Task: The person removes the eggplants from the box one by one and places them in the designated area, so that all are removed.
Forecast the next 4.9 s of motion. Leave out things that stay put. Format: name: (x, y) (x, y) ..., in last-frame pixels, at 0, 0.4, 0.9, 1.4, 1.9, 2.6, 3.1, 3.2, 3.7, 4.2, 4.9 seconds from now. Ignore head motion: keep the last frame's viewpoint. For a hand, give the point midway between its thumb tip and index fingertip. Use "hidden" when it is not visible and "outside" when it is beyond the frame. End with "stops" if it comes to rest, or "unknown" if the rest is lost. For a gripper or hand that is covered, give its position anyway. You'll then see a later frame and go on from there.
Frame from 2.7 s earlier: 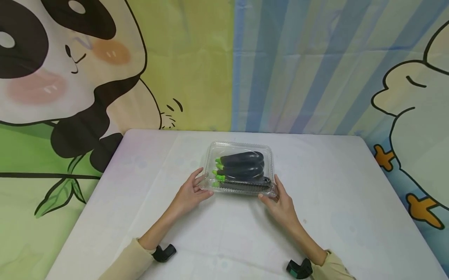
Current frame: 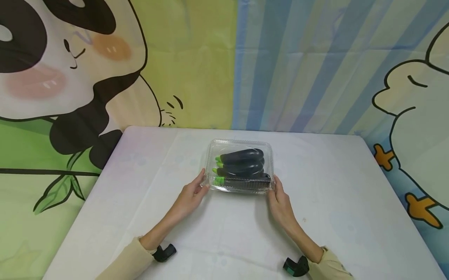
clear plastic clamshell box: (239, 166) (239, 166) (238, 165) (240, 161) (240, 156) stops
left hand: (204, 177) (204, 176) (204, 176) (203, 177) (203, 175) (205, 168) (205, 162) (205, 160) (208, 156) stops
right hand: (271, 181) (270, 181) (271, 182) (270, 181) (271, 181) (270, 180) (271, 181) (271, 181) (271, 180) (265, 170) (245, 177)

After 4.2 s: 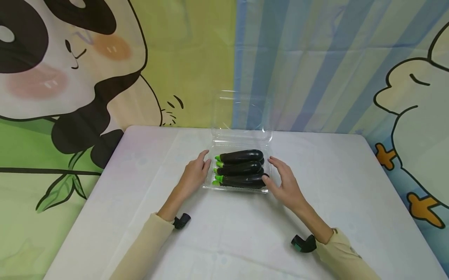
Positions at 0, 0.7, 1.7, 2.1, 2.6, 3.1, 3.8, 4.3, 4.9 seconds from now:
dark eggplant with green stem: (243, 180) (243, 180) (243, 181) (243, 179) (246, 171) (253, 164) (272, 157) (284, 155) (291, 152)
right hand: (265, 169) (245, 177) (236, 183) (237, 181) (245, 173) (252, 167) (272, 158) (284, 156) (292, 153)

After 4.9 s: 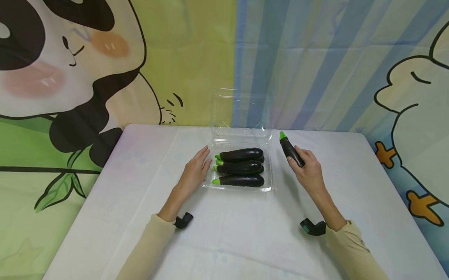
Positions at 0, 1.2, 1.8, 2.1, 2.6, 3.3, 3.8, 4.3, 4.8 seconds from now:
right hand: (292, 152) (293, 147) (289, 145) (290, 144) (289, 143) stops

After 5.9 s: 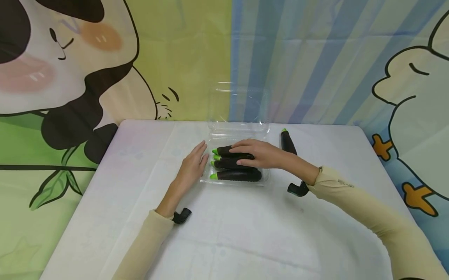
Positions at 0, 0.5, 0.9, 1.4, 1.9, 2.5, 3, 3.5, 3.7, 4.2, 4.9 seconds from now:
dark eggplant with green stem: (237, 163) (237, 164) (238, 165) (237, 166) (237, 166) (239, 159) (251, 153) (254, 152) (258, 150) (276, 144) (305, 143)
right hand: (232, 158) (225, 166) (223, 167) (221, 167) (223, 168) (231, 160) (249, 153) (252, 153) (255, 152) (273, 144) (302, 143)

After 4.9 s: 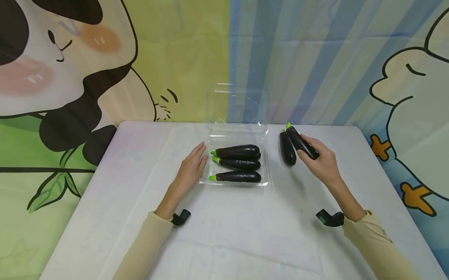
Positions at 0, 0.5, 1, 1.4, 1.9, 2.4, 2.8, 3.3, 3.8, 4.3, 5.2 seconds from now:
dark eggplant with green stem: (303, 143) (309, 144) (311, 146) (312, 146) (311, 142) (307, 143) (307, 143) (306, 144) (305, 145) (304, 147) (302, 147)
right hand: (301, 143) (308, 144) (309, 146) (313, 144) (312, 141) (308, 142) (307, 142) unknown

